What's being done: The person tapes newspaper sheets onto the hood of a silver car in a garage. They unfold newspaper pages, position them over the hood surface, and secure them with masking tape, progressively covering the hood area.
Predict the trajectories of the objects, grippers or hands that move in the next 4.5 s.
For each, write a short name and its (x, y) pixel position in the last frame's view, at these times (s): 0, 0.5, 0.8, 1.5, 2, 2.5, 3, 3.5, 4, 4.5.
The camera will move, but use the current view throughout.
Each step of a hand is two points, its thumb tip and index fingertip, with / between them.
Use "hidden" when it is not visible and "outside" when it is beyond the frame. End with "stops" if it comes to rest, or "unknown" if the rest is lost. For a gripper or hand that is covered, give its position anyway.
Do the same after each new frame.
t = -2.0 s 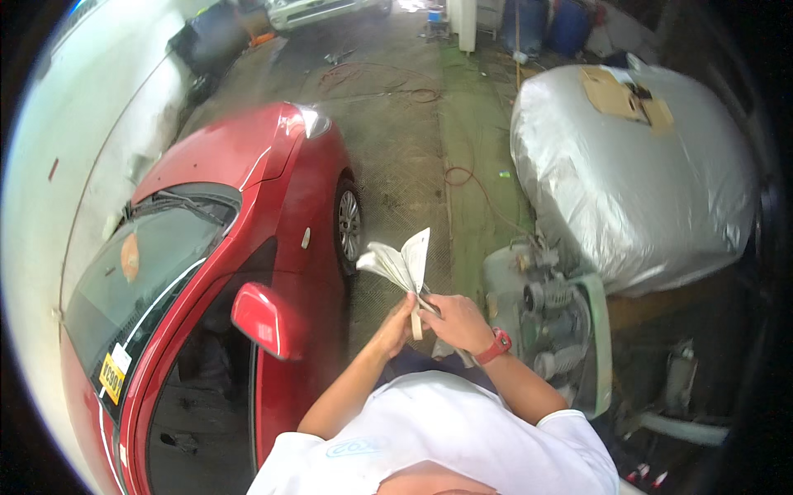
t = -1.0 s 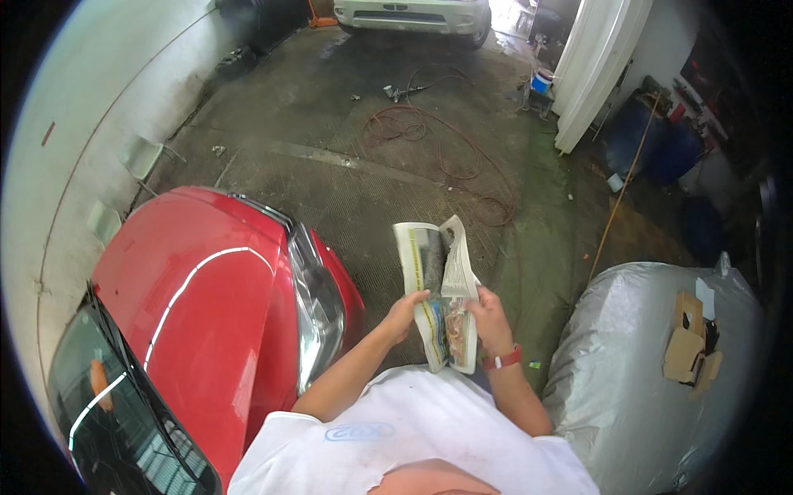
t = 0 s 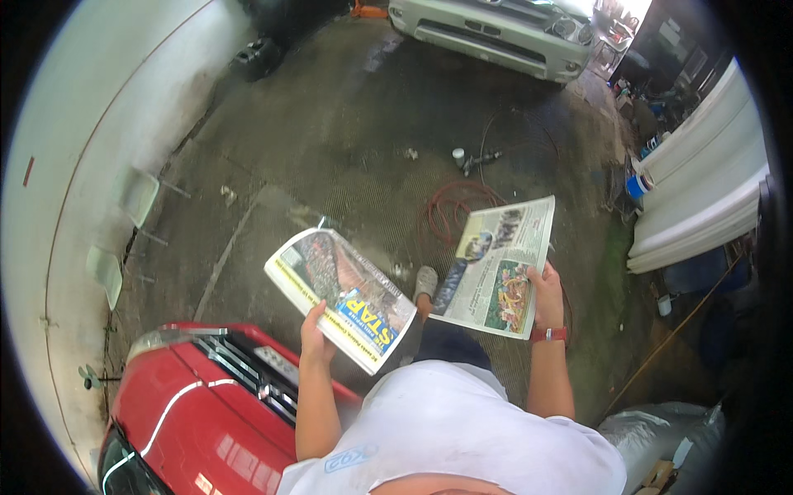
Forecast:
newspaper with STAR front page: (343, 297) (324, 168) (345, 99) (394, 9) outside outside (434, 13) outside outside outside
folded newspaper section with photos: (496, 266) (367, 85) (373, 50) (388, 30) outside outside (440, 27) outside stops
cream masking tape roll: hidden hidden hidden hidden hidden hidden (424, 7) outside outside hidden
tan masking tape roll: hidden hidden outside outside outside outside (493, 30) outside stops
left hand: (321, 303)/(334, 299) (314, 168)/(324, 172) (338, 95)/(345, 101) (372, 13)/(384, 21) outside outside (424, 15)/(436, 12) (442, 2)/outside outside outside
right hand: (526, 271)/(522, 255) (380, 93)/(381, 95) (388, 56)/(387, 59) (378, 9)/(380, 10) outside outside (496, 38)/(500, 36) (463, 4)/(468, 4) outside outside

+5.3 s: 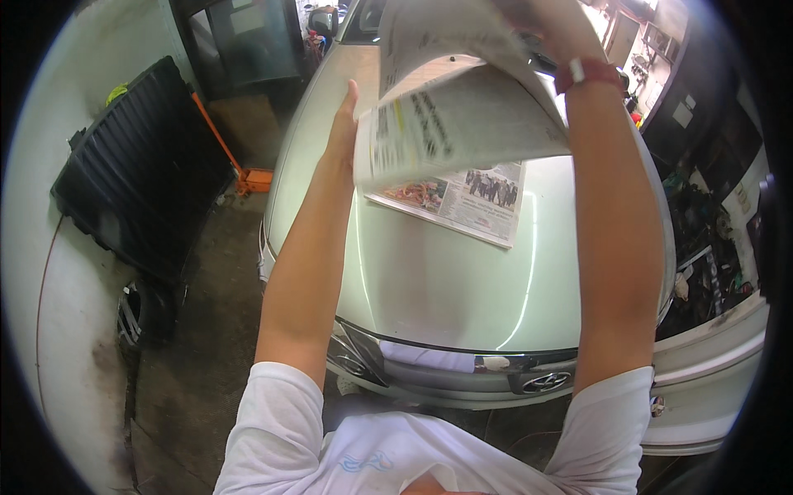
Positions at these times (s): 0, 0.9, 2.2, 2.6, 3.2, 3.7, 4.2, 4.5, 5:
newspaper with STAR front page: (458, 105) (490, 79) (630, 230) (604, 200) (634, 222) (657, 240) (640, 301) (633, 430) outside
inner newspaper pages: hidden hidden (537, 221) (537, 221) (512, 203) (506, 188) (468, 121) (461, 108) (443, 157)
cream masking tape roll: hidden hidden (576, 196) (453, 168) (532, 251) (521, 241) (435, 142) (420, 122) (484, 492)
left hand: (346, 82)/(404, 104) (398, 143)/(393, 147) (609, 268)/(598, 215) (474, 169)/(474, 161) (580, 298)/(564, 256) (538, 271)/(553, 240) (455, 175)/(459, 153) (468, 150)/(450, 119) outside
right hand: outside outside (579, 253)/(605, 232) (604, 240)/(602, 231) (655, 272)/(641, 243) (678, 302)/(660, 287) (711, 404)/(697, 395) unknown

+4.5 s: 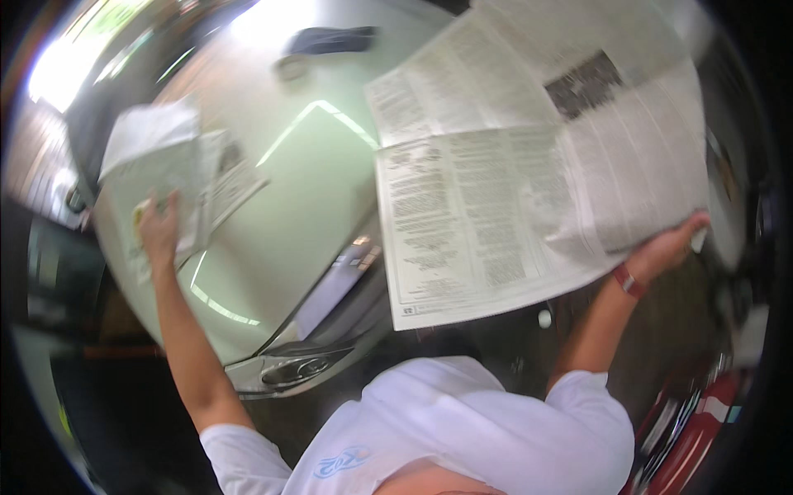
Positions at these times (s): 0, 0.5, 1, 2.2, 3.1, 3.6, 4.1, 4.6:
newspaper with STAR front page: (539, 167) (572, 344) (599, 384) (694, 337) (693, 290) (706, 272) (726, 273) (734, 261)
inner newspaper pages: (161, 167) (192, 199) (192, 199) hidden hidden hidden hidden hidden
cream masking tape roll: (143, 219) (462, 357) (542, 380) (701, 356) (735, 329) (746, 313) (741, 294) (740, 294)
left hand: (176, 192)/(155, 189) (483, 405)/(499, 364) (532, 406)/(538, 404) (690, 369)/(688, 367) (696, 282)/(691, 273) (708, 263)/(710, 250) (736, 274)/(737, 263) (742, 270)/(741, 265)
right hand: (709, 217)/(689, 207) (602, 400)/(605, 380) (601, 409)/(595, 403) (702, 361)/(703, 358) (739, 325)/(736, 324) (749, 309)/(747, 310) (739, 292)/(739, 293) (737, 293)/(737, 291)

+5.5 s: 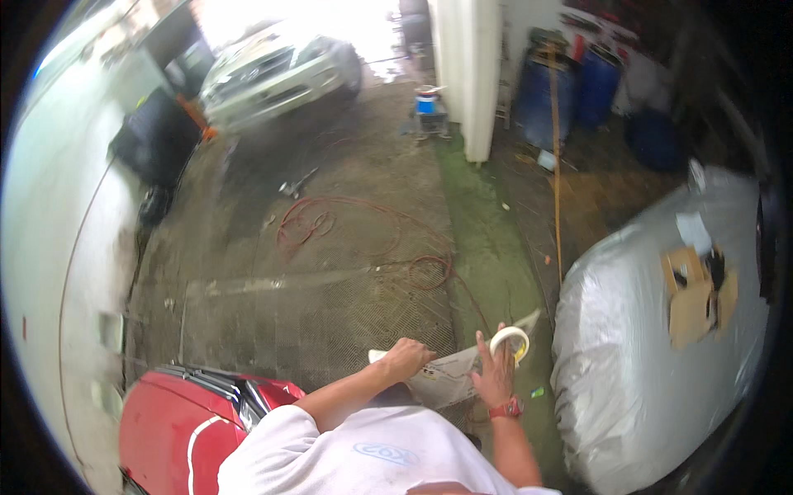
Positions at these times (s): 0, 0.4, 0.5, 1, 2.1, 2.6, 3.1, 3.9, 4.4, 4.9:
newspaper with STAR front page: (452, 371) (359, 309) (343, 298) (254, 233) (174, 222) (159, 199) (165, 172) (168, 165) (171, 164) (175, 163)
cream masking tape roll: (509, 345) (386, 246) (363, 231) (268, 183) (172, 184) (177, 178) (186, 136) (175, 162) (171, 168) (171, 169)
left hand: (420, 359)/(431, 354) (311, 316)/(314, 305) (292, 304)/(292, 293) (228, 251)/(207, 247) (150, 219)/(139, 217) (132, 192)/(132, 193) (145, 167)/(143, 165) (168, 162)/(169, 158) (170, 169)/(170, 164) (171, 170)/(171, 166)
right hand: (473, 374)/(483, 341) (382, 284)/(384, 274) (362, 268)/(358, 255) (265, 197)/(270, 195) (174, 193)/(173, 193) (175, 185)/(179, 183) (181, 147)/(181, 139) (175, 166)/(176, 163) (169, 171)/(169, 170) (170, 173)/(170, 172)

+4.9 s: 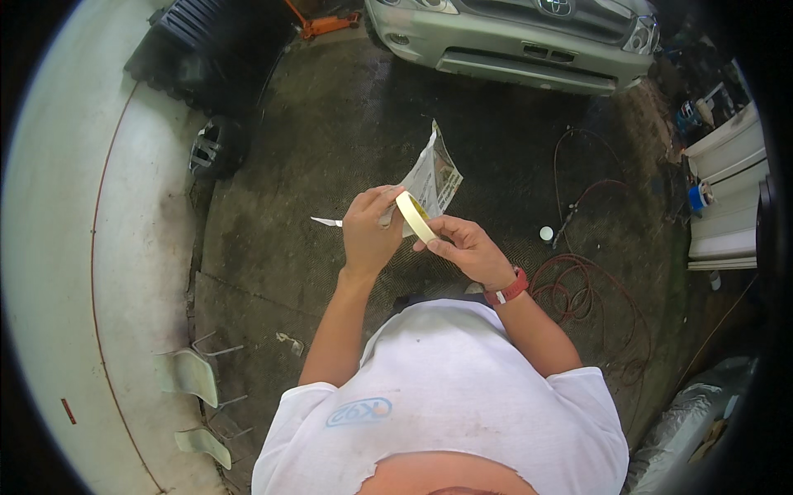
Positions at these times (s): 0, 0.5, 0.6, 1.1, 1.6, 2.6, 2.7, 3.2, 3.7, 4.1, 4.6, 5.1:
newspaper with STAR front page: (424, 183) (415, 197) (413, 199) (393, 232) (389, 251) (381, 258) (381, 259) (389, 252) (388, 249) (369, 262) (374, 252) (347, 256)
cream masking tape roll: (416, 218) (413, 223) (412, 222) (407, 220) (411, 218) (391, 230) (393, 232) (385, 231) (375, 234) (378, 231) (382, 236) (372, 224)
left hand: (399, 206)/(399, 189) (395, 212)/(396, 194) (396, 211)/(394, 194) (388, 212)/(386, 194) (398, 231)/(386, 218) (379, 238)/(367, 223) (379, 239)/(365, 225) (371, 238)/(362, 228) (357, 233)/(351, 229) (354, 231)/(352, 225) (357, 230)/(353, 227) (317, 230)/(317, 218)
right hand: (427, 248)/(413, 231) (422, 252)/(409, 238) (420, 254)/(408, 239) (416, 248)/(407, 233) (405, 246)/(401, 229) (383, 253)/(381, 239) (384, 253)/(380, 238) (383, 249)/(376, 232) (377, 253)/(368, 238) (379, 252)/(372, 238) (385, 242)/(385, 238) (371, 226)/(380, 227)

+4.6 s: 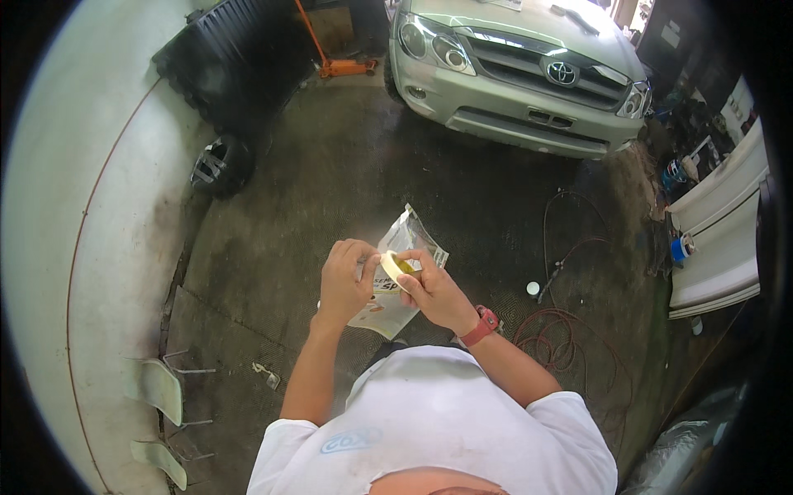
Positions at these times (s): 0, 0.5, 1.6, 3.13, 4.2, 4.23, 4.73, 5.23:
newspaper with STAR front page: (392, 282) (364, 284) (334, 297) (329, 319) (365, 296) (363, 296) (353, 271) (358, 262)
cream masking tape roll: (399, 269) (391, 257) (381, 257) (409, 267) (430, 234) (443, 227) (449, 218) hidden
left hand: (378, 259)/(375, 256) (339, 255)/(339, 244) (275, 270)/(278, 269) (214, 259)/(194, 244) (359, 252)/(372, 236) (352, 249)/(366, 233) (331, 242)/(339, 234) (319, 236)/(324, 224)
right hand: (402, 274)/(401, 272) (392, 257)/(398, 260) (383, 273)/(370, 255) (387, 281)/(397, 280) (417, 256)/(410, 216) (425, 252)/(416, 202) (438, 222)/(438, 215) (419, 208)/(432, 206)

